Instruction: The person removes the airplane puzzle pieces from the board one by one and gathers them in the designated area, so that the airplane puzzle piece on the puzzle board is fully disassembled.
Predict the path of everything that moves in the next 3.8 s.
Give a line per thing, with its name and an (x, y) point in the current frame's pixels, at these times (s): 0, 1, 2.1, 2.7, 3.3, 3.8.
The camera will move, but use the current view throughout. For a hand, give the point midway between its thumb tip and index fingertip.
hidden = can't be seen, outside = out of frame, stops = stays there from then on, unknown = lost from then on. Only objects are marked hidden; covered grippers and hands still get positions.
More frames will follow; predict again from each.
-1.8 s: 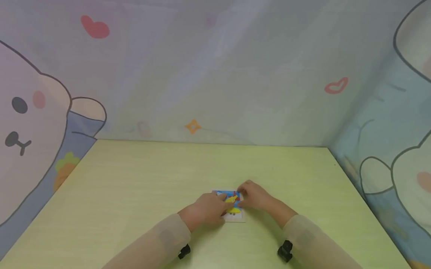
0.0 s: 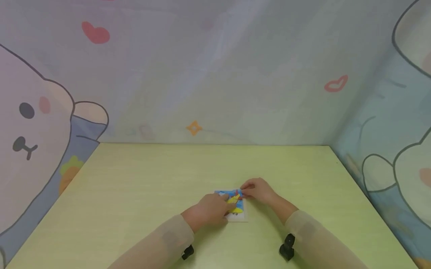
puzzle piece with red and yellow airplane tail: (237, 194) (250, 193) (266, 192) (280, 193) (291, 194) (299, 194)
right hand: (238, 186) (250, 186) (265, 185) (277, 186) (288, 186) (295, 187)

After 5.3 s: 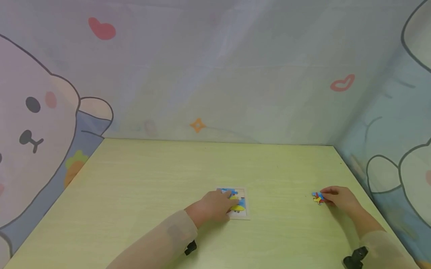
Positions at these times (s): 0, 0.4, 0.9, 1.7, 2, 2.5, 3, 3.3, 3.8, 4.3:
left hand: (232, 204) (231, 204) (230, 205) (229, 207) (224, 206) stops
right hand: (314, 190) (313, 190) (316, 189) (315, 187) (296, 185) (257, 186) (234, 189) (235, 189) (234, 188) (233, 186)

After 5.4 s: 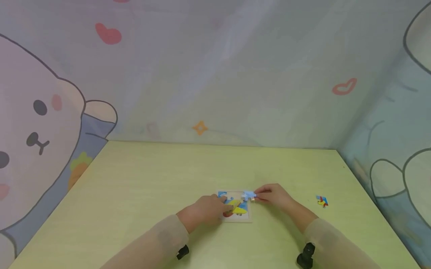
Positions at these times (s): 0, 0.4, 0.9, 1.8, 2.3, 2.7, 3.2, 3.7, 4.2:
blue sky puzzle piece: (249, 195) (256, 195) (264, 196) (280, 196) (287, 196) (292, 195) (300, 190) (302, 198) (303, 199)
right hand: (252, 191) (258, 190) (266, 190) (281, 192) (288, 193) (293, 191) (300, 187) (302, 194) (302, 194)

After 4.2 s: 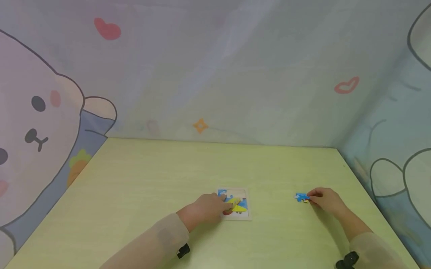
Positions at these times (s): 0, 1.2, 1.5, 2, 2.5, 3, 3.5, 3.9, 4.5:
right hand: (302, 193) (280, 188) (266, 188) (243, 187) (227, 188) (226, 188) (225, 185) stops

